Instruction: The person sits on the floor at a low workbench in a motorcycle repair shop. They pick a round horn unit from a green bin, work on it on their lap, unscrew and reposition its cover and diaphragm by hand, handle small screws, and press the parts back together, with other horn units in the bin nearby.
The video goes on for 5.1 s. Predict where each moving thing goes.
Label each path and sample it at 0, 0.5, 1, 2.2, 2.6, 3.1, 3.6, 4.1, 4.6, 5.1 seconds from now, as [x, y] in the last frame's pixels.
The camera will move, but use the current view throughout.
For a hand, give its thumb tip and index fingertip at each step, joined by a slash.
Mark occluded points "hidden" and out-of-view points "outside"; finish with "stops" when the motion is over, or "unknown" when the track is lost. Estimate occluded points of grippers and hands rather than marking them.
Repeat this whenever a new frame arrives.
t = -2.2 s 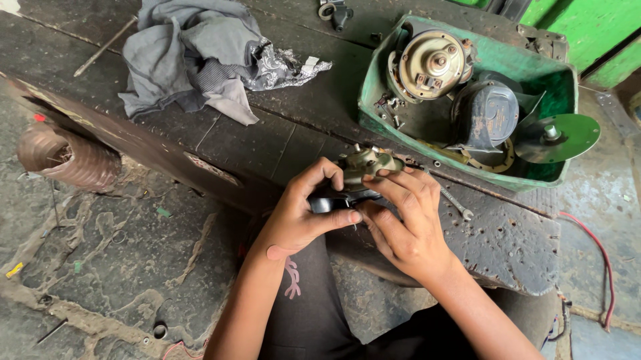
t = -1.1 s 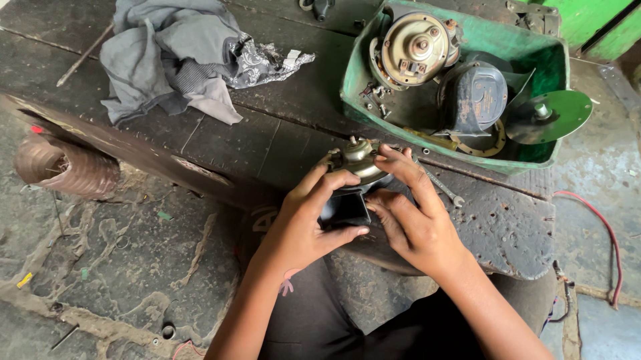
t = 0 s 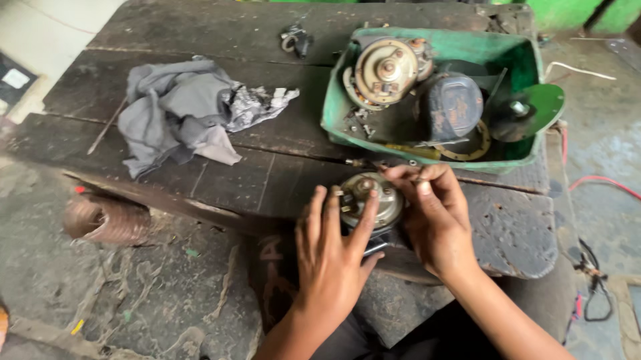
round brass and black horn unit: [369, 205] [364, 208] [338, 210] [389, 194] [391, 195] [392, 194] [395, 197] [376, 182] [370, 182] [366, 181]
small metal screw: [416, 179] [415, 188] hidden hidden hidden hidden [386, 222] [375, 216] hidden hidden
left hand: [378, 257]/[373, 194] [375, 261]/[378, 198] [353, 247]/[327, 176] [400, 250]/[389, 154] [401, 250]/[388, 155] [401, 255]/[383, 154] [399, 259]/[389, 158] [400, 239]/[356, 155] [393, 224]/[361, 170] [387, 216]/[362, 172]
right hand: [424, 185]/[421, 179] [418, 193]/[416, 188] [379, 236]/[385, 227] [387, 227]/[385, 210] [387, 228]/[386, 213] [393, 233]/[391, 223] [403, 233]/[398, 220] [386, 224]/[383, 215] [381, 230]/[377, 222] [378, 228]/[373, 215]

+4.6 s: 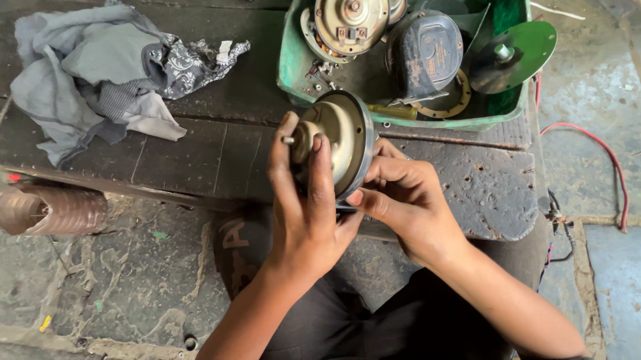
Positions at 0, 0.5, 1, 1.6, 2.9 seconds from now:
round brass and black horn unit: [335, 148] [331, 147] [326, 144] [320, 146] [312, 143]
left hand: [363, 192]/[322, 136] [357, 183]/[322, 139] [355, 181]/[321, 137] [347, 177]/[309, 138] [341, 174]/[305, 140]
right hand: [350, 200]/[346, 192] [347, 200]/[341, 185] [346, 193]/[341, 190] [344, 198]/[339, 186] [339, 188]/[333, 181]

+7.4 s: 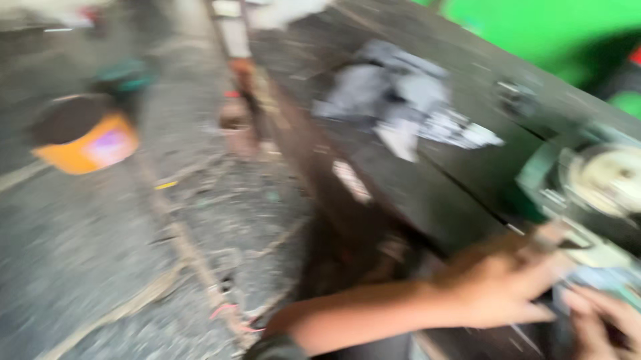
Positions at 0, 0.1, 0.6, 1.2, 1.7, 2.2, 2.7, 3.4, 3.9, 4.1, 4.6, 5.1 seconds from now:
round brass and black horn unit: [593, 262] [578, 269] [558, 274] [563, 281] [560, 280] [546, 261] [552, 275] [545, 276] [548, 278] [550, 280] [541, 274] [545, 274]
left hand: [542, 311]/[559, 265] [543, 324]/[564, 266] [524, 318]/[543, 267] [522, 320]/[542, 270] [517, 323]/[539, 271] [517, 307]/[528, 263] [538, 331]/[532, 285] [533, 320]/[537, 297] [532, 322]/[541, 297] [532, 327]/[544, 301] [522, 321]/[542, 296] [529, 318]/[541, 295]

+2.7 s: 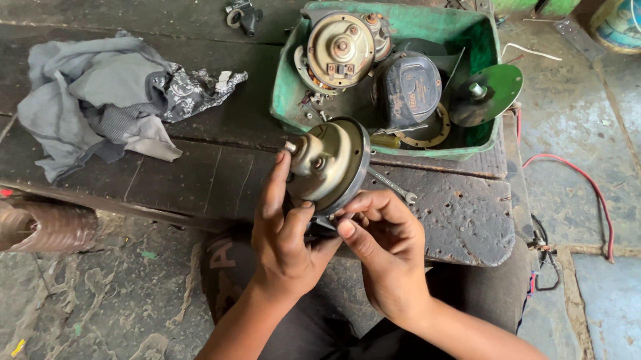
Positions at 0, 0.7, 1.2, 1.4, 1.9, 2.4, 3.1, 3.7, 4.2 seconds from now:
left hand: [353, 219]/[305, 200] [348, 212]/[312, 209] [350, 213]/[313, 207] [352, 216]/[315, 210] [347, 215]/[312, 207] [347, 211]/[310, 207] [347, 211]/[310, 204] [345, 212]/[314, 200] [347, 210]/[314, 197]
right hand: [344, 227]/[350, 209] [338, 224]/[344, 205] [338, 222]/[336, 218] [342, 224]/[335, 212] [339, 224]/[327, 198] [336, 222]/[339, 218] [336, 220]/[327, 209] [342, 214]/[335, 208] [342, 215]/[339, 217]

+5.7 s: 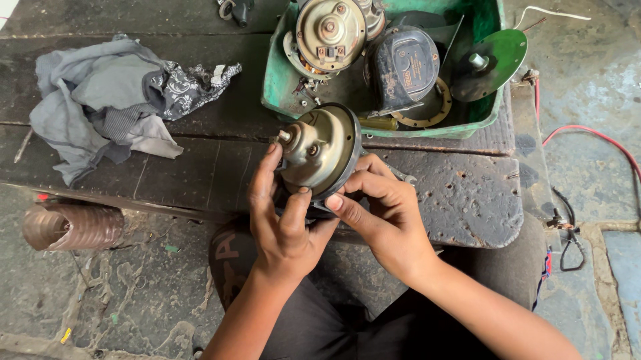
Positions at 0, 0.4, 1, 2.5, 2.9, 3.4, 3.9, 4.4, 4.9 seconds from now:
round brass and black horn unit: [319, 155] [320, 154] [330, 147] [334, 151] [337, 153] [341, 155] [343, 157] [355, 163] [365, 181]
left hand: [343, 192]/[304, 187] [342, 192]/[306, 184] [351, 192]/[313, 178] [348, 199]/[320, 180] [351, 200]/[319, 186] [350, 204]/[325, 186] [355, 207]/[329, 186] [368, 211]/[330, 184] [377, 226]/[339, 189]
right hand: [332, 205]/[334, 203] [334, 197]/[336, 201] [345, 196]/[344, 194] [350, 196]/[349, 197] [353, 199]/[347, 194] [359, 197]/[341, 182] [356, 203]/[348, 196] [361, 211]/[359, 201] [363, 215]/[419, 177]

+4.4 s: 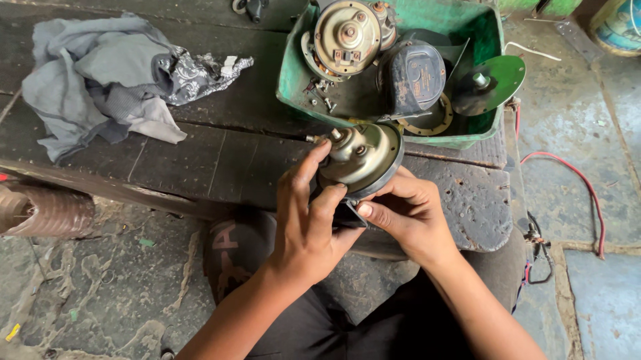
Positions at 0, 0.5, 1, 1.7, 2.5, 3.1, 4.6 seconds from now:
round brass and black horn unit: [361, 164] [370, 181] [380, 212] [422, 267] [423, 253] [428, 247] [421, 248]
left hand: [368, 211]/[341, 180] [376, 227]/[347, 187] [381, 257]/[362, 217] [396, 293]/[390, 279] [397, 300]/[385, 265] [397, 309]/[391, 258] [408, 281]/[384, 247]
right hand: [361, 211]/[360, 201] [365, 214]/[421, 181] [369, 248]/[391, 198] [422, 293]/[424, 303] [410, 299]/[404, 291] [412, 279]/[425, 292] [482, 255]/[496, 249]

